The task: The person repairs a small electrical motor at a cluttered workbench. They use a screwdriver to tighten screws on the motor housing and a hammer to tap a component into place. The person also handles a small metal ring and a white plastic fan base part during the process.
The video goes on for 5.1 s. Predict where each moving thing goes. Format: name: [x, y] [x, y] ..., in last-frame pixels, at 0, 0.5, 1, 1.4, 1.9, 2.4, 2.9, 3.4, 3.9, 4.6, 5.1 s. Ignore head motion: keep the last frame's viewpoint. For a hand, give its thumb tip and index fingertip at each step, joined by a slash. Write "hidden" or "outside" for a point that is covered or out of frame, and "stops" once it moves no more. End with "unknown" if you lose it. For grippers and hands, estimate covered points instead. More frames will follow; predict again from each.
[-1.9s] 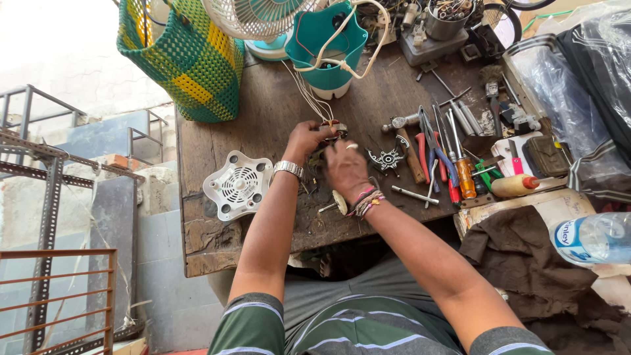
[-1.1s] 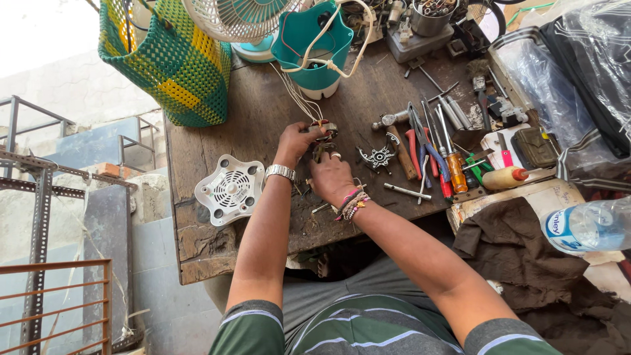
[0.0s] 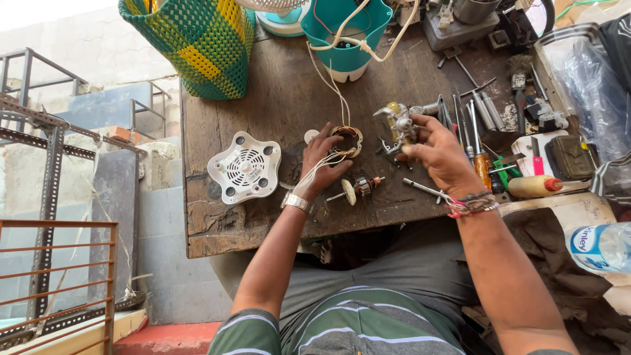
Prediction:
motor stator coil with white wires: [345, 142] [339, 146] [338, 147] [340, 148] [349, 146] [350, 131] [367, 152] [365, 153] [331, 138] [304, 137] [316, 139]
metal motor housing bracket: [398, 125] [339, 130] [339, 136] [341, 137] [351, 139] [335, 125] [356, 143] [354, 144] [318, 128] [291, 129] [304, 131]
motor rotor with white fan disc: [358, 188] [358, 188] [358, 188] [358, 188] [358, 188] [358, 188] [358, 188] [358, 188] [358, 188] [362, 186] [397, 183]
left hand: [348, 165]/[339, 140] [349, 164]/[322, 138] [346, 159]/[321, 133] [352, 161]/[318, 127] [363, 156]/[339, 120] [328, 132]/[351, 120] [339, 136]/[377, 135] [333, 137]/[373, 138] [302, 129]/[344, 125] [275, 128]/[308, 123] [290, 130]/[322, 127]
right hand: [405, 146]/[407, 117] [352, 139]/[350, 119] [352, 143]/[349, 126] [355, 136]/[362, 102] [356, 217]/[358, 192] [366, 189]/[392, 149] [360, 176]/[388, 130] [354, 176]/[384, 136] [393, 174]/[418, 144] [350, 195]/[356, 184] [399, 204]/[414, 179]

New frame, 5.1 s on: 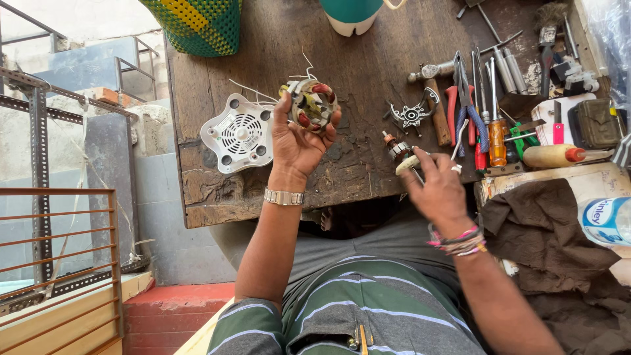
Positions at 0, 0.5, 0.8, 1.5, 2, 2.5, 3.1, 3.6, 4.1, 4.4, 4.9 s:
motor stator coil with white wires: [313, 106] [337, 94] [368, 101] [362, 98] stops
metal motor housing bracket: [299, 97] [342, 86] [372, 93] [363, 93] stops
motor rotor with white fan disc: [401, 155] [402, 158] [404, 159] [417, 152] [409, 152] [411, 152] [410, 153] [411, 152] [417, 151] [414, 153] [398, 146]
left hand: [284, 96]/[319, 92] [360, 98]/[336, 83] [382, 112]/[350, 70] [354, 132]/[332, 110] [365, 147]/[361, 141] [366, 144]/[360, 139] [379, 128]/[380, 128] [384, 129]/[388, 127] [407, 156]/[396, 121] [411, 163]/[396, 118] [398, 158]/[392, 118]
right hand: [402, 176]/[419, 149] [401, 173]/[418, 145] [401, 173]/[420, 145] [409, 171]/[431, 140] [405, 175]/[421, 143] [406, 173]/[422, 142] [404, 174]/[419, 144] [405, 173]/[421, 143] [410, 170]/[423, 141] [407, 171]/[420, 140] [421, 178]/[439, 158]

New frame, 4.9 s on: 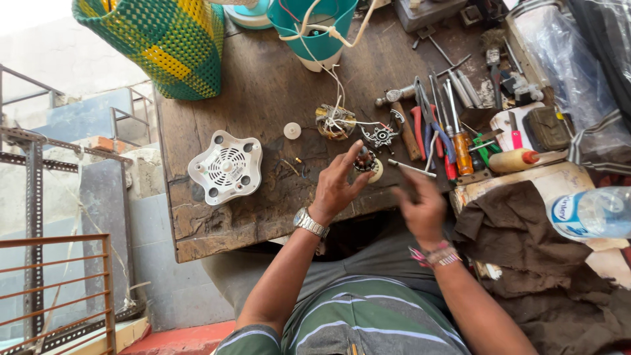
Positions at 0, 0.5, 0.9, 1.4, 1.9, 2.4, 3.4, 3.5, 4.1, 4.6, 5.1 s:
motor rotor with white fan disc: [367, 164] [373, 166] [388, 172] [384, 170] [375, 178] [384, 178] [372, 170] stops
oil bottle with red cap: [512, 161] [509, 158] [510, 156] [535, 158] [454, 157] [474, 156] [432, 163] [432, 163] [432, 164] [432, 164] [467, 157]
left hand: [371, 175]/[359, 139] [376, 179]/[369, 148] [385, 188]/[407, 174] [386, 181]/[398, 153] [375, 186]/[380, 157] [381, 191]/[404, 177] [376, 184]/[368, 145] stops
right hand: [396, 190]/[409, 170] [497, 166]/[539, 153] [495, 165]/[527, 152] [521, 164]/[553, 156] [448, 168]/[466, 144] [469, 165]/[487, 149] [421, 174]/[447, 146] [422, 174]/[448, 146] [421, 174]/[447, 147] [420, 175]/[446, 146] [464, 165]/[489, 144]

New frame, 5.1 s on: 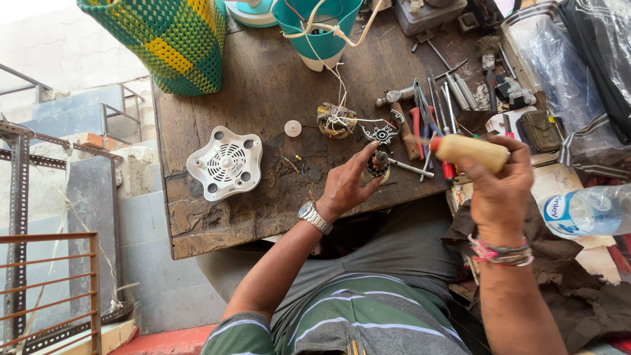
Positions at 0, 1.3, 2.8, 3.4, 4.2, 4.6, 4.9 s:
motor stator coil with white wires: [336, 121] [336, 121] [336, 121] [330, 125] [386, 95] [401, 102] [403, 103]
metal motor housing bracket: [337, 116] [337, 116] [337, 116] [329, 118] [380, 68] [398, 74] [400, 75]
motor rotor with white fan disc: [378, 165] [378, 165] [408, 170] [414, 164] [379, 149] [383, 134] [392, 130]
oil bottle with red cap: [471, 153] [501, 164] stops
left hand: [381, 180]/[373, 141] [380, 179]/[369, 138] [348, 148]/[315, 115] [344, 137]/[312, 111] [390, 131]/[357, 36] [398, 134]/[373, 36] [396, 134]/[375, 38]
right hand: [468, 160]/[492, 140] [499, 175]/[510, 167] [432, 174]/[397, 160] [436, 171]/[406, 153] [402, 153]/[373, 136] [406, 132]/[381, 113] [410, 123]/[384, 102]

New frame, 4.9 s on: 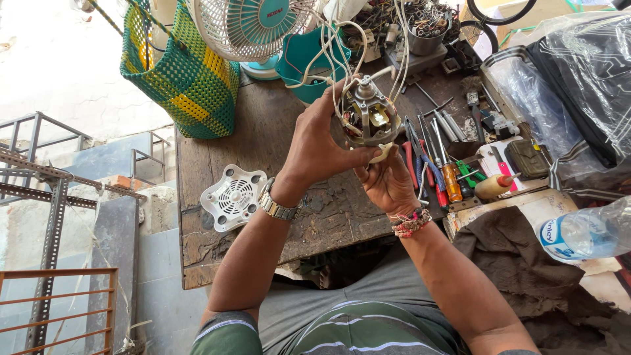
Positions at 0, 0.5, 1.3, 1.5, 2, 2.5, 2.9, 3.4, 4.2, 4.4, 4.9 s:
motor stator coil with white wires: [370, 122] [371, 123] [370, 123] [369, 121] [370, 129] [362, 127] [353, 128] [343, 142] [347, 172] [349, 174] [351, 177]
metal motor housing bracket: [367, 102] [368, 102] [367, 101] [365, 100] [364, 106] [356, 107] [350, 111] [333, 132] [338, 166] [339, 167] [339, 171]
motor rotor with white fan disc: [381, 153] [383, 152] [382, 152] [381, 151] [380, 153] [371, 150] [364, 152] [355, 158] [360, 177] [362, 179] [364, 182]
left hand: [376, 152]/[352, 76] [379, 152]/[355, 78] [379, 152]/[355, 80] [379, 153]/[354, 80] [376, 158]/[355, 90] [367, 150]/[348, 93] [360, 150]/[345, 101] [337, 145]/[333, 132] [336, 175]/[353, 170] stops
right hand: [395, 146]/[373, 130] [396, 147]/[376, 131] [393, 149]/[376, 126] [392, 147]/[373, 123] [401, 146]/[379, 124] [390, 151]/[374, 133] [386, 152]/[369, 141] [396, 157]/[362, 162] [400, 188]/[393, 180] [409, 189]/[402, 180] [404, 180]/[405, 172]

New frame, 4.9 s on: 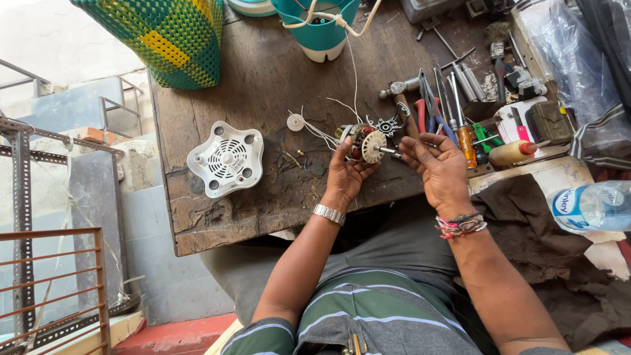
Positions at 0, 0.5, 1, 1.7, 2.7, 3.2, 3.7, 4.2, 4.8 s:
small dark metal tin with lid: [549, 122] [549, 122] [549, 122] [549, 122] [545, 115] [537, 121] [535, 122] [544, 120] [546, 118]
right hand: [420, 147]/[422, 138] [396, 145]/[395, 133] [390, 153]/[396, 146] [387, 160]/[392, 150] [534, 126]/[564, 108] [520, 137]/[550, 116] [522, 134]/[553, 112] [540, 124]/[556, 111] [556, 121]/[558, 116]

